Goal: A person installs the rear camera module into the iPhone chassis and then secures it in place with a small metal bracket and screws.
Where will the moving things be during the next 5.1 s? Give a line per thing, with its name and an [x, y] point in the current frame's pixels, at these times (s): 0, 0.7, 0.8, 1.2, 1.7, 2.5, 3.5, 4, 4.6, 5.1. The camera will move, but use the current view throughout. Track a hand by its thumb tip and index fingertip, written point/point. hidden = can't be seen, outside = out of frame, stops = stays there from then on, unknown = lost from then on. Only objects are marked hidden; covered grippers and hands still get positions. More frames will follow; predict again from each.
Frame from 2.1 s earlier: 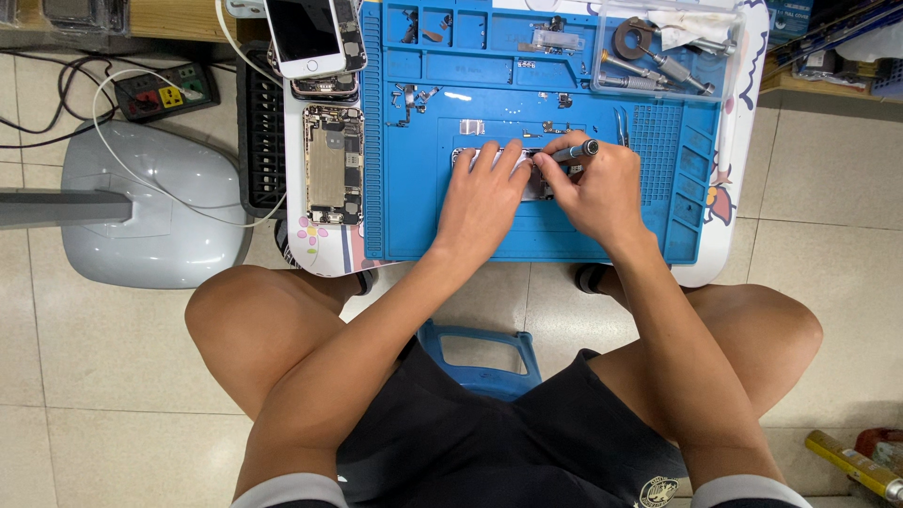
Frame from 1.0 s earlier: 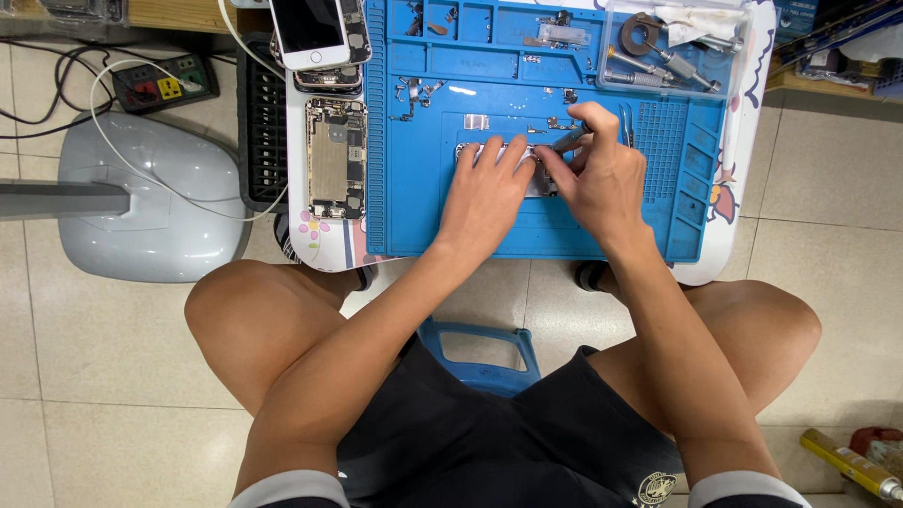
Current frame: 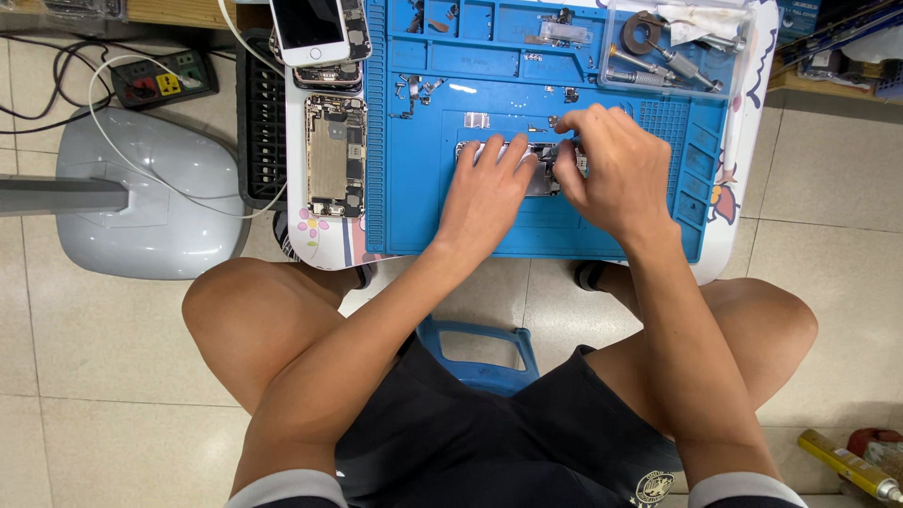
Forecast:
right hand: [563, 137]/[559, 130] [570, 134]/[564, 129] [566, 131]/[560, 127] [563, 135]/[559, 128] [562, 135]/[559, 125] [558, 142]/[555, 125] [564, 145]/[563, 141] [560, 147]/[556, 129] [561, 146]/[553, 140] [555, 142]/[561, 150]

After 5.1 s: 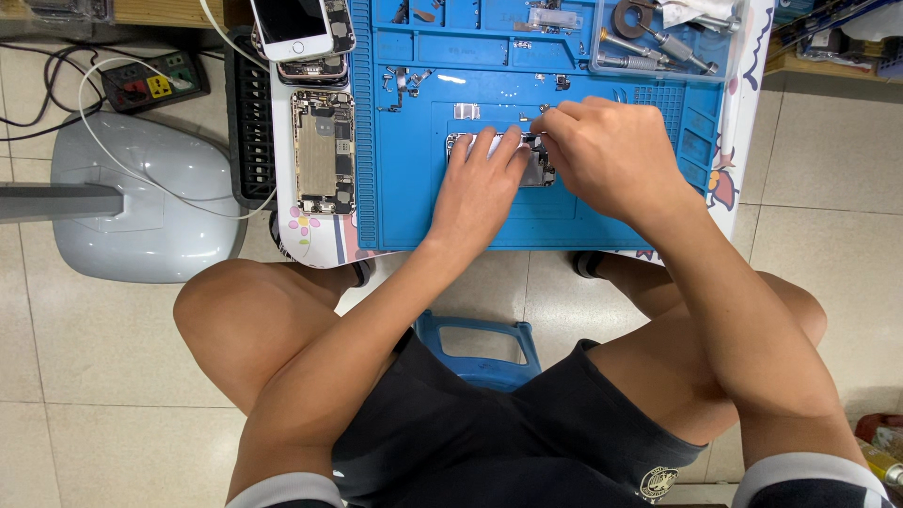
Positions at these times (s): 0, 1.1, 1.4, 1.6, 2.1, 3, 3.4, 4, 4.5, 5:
blue precision screwdriver: hidden hidden hidden hidden [590, 134] [631, 155] [645, 146] stops
silver iPhone chassis: [499, 161] [499, 161] [499, 161] [499, 161] [499, 161] [502, 158] [514, 150] stops
left hand: [509, 170]/[524, 155] [503, 177]/[526, 156] [505, 179]/[527, 160] [506, 177]/[528, 160] [506, 181]/[525, 159] [510, 186]/[517, 154] [530, 171]/[530, 149] [521, 163]/[531, 139] [515, 142]/[525, 141] [512, 142]/[523, 142]
right hand: [548, 128]/[554, 137] [554, 135]/[557, 137] [550, 133]/[552, 131] [550, 131]/[552, 127] [578, 121]/[576, 106] [625, 139]/[622, 134] [642, 126]/[636, 127] [634, 119]/[630, 116] stops

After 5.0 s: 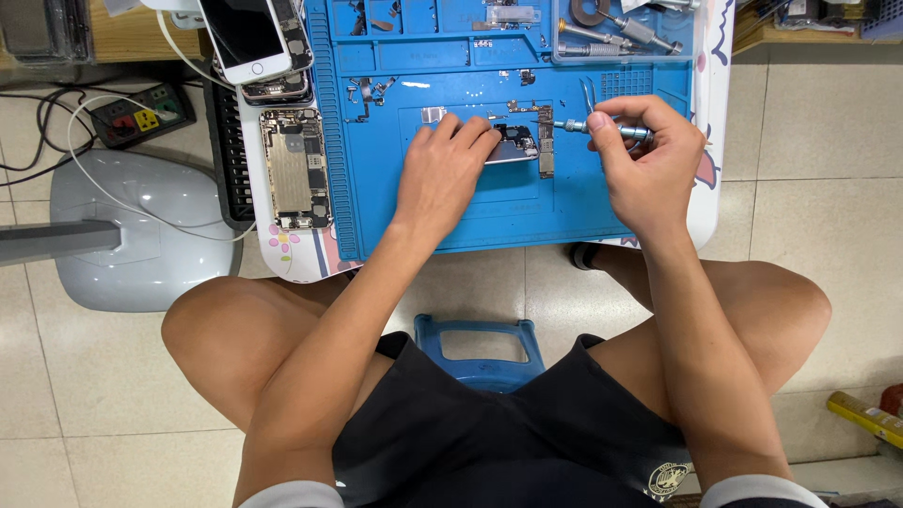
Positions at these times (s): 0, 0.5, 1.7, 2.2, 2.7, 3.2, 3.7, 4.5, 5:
blue precision screwdriver: [601, 130] [605, 119] [645, 108] [648, 107] [643, 108] [639, 109] [646, 106] [689, 108] [689, 119]
silver iPhone chassis: [485, 147] [485, 147] [485, 146] [482, 153] [476, 160] stops
left hand: [479, 143]/[491, 142] [478, 147]/[496, 134] [479, 144]/[497, 134] [496, 181]/[498, 142] [486, 187]/[496, 152] [490, 189]/[498, 146] [488, 189]/[499, 145] [543, 192]/[548, 198] [548, 179]/[548, 189]
right hand: [596, 111]/[593, 107] [593, 111]/[609, 104] [686, 87]/[655, 98] [687, 87]/[656, 97] [683, 87]/[651, 97] [676, 83]/[645, 97] [687, 87]/[642, 95] [680, 79]/[650, 96] [672, 94]/[650, 109]

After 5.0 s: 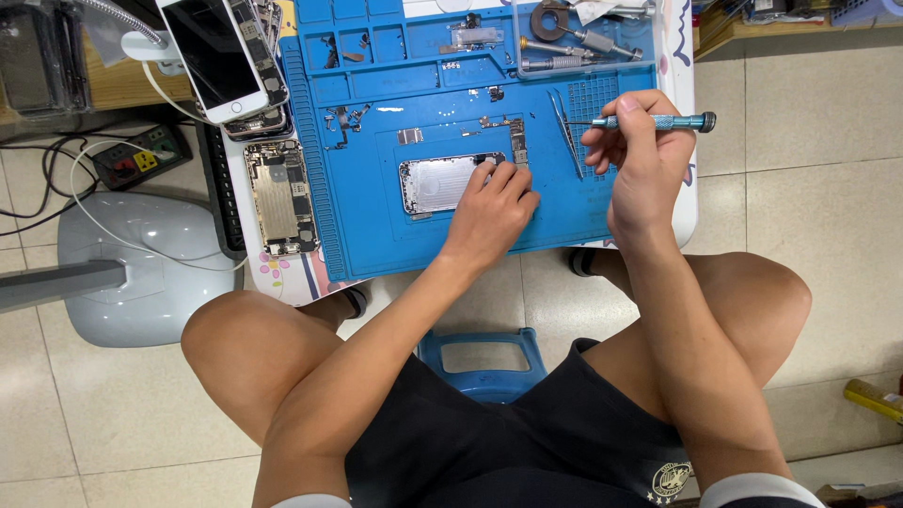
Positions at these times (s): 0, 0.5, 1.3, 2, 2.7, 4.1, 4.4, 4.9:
blue precision screwdriver: [645, 123] [643, 127] [580, 160] [571, 161] [579, 140] [526, 140] stops
left hand: [524, 188]/[525, 198] [536, 186]/[529, 193] [485, 163]/[501, 160] [487, 163]/[501, 157] [497, 168]/[502, 156] [488, 207]/[482, 169] stops
right hand: [625, 101]/[607, 116] [623, 106]/[604, 120] [546, 150]/[549, 152] [531, 154]/[538, 154] [557, 125]/[552, 138] [499, 134]/[506, 145] stops

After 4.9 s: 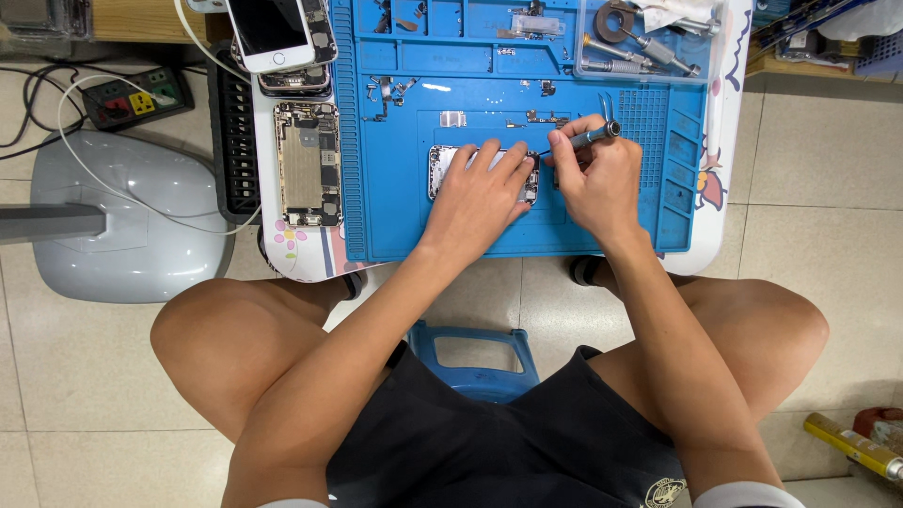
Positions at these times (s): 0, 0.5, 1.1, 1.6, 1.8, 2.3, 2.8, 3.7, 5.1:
blue precision screwdriver: [583, 140] [583, 139] [588, 138] [562, 132] [555, 132] [550, 132] [593, 124] [605, 137] [676, 140]
left hand: [526, 205]/[527, 166] [523, 205]/[524, 164] [524, 206]/[524, 157] [526, 206]/[511, 161] [523, 207]/[510, 164] [524, 206]/[509, 163] [526, 206]/[512, 162] [540, 173]/[539, 160] [532, 215]/[537, 216]
right hand: [554, 132]/[559, 144] [556, 133]/[558, 144] [559, 126]/[558, 140] [535, 120]/[540, 135] [529, 124]/[535, 139] [524, 123]/[530, 137] [570, 110]/[566, 128] [587, 127]/[575, 146] [658, 124]/[641, 146]

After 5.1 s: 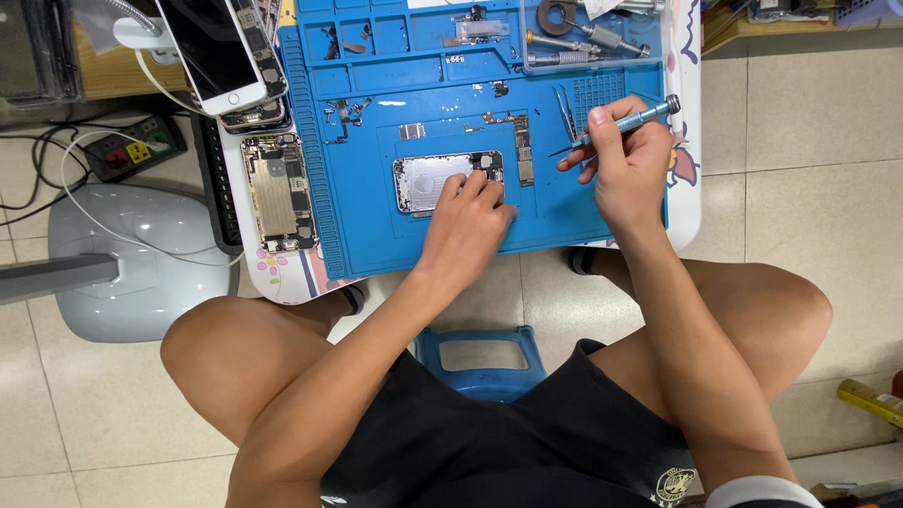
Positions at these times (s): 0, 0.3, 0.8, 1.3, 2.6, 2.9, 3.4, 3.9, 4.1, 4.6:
blue precision screwdriver: [619, 126] [633, 130] [632, 144] [622, 143] [619, 186] [587, 166] [554, 153] stops
left hand: [502, 215]/[506, 215] [537, 211]/[536, 214] [547, 208]/[541, 221] [550, 207]/[542, 217] [531, 217]/[533, 211] [528, 202]/[530, 182] [495, 191]/[501, 184] [492, 190]/[497, 182] [492, 192]/[497, 183] [492, 190]/[485, 160]
right hand: [599, 112]/[588, 135] [611, 113]/[600, 135] [605, 132]/[599, 153] [597, 130]/[590, 152] [594, 178]/[588, 195] [583, 149]/[571, 168] [548, 134]/[537, 154] [546, 136]/[536, 154] stops

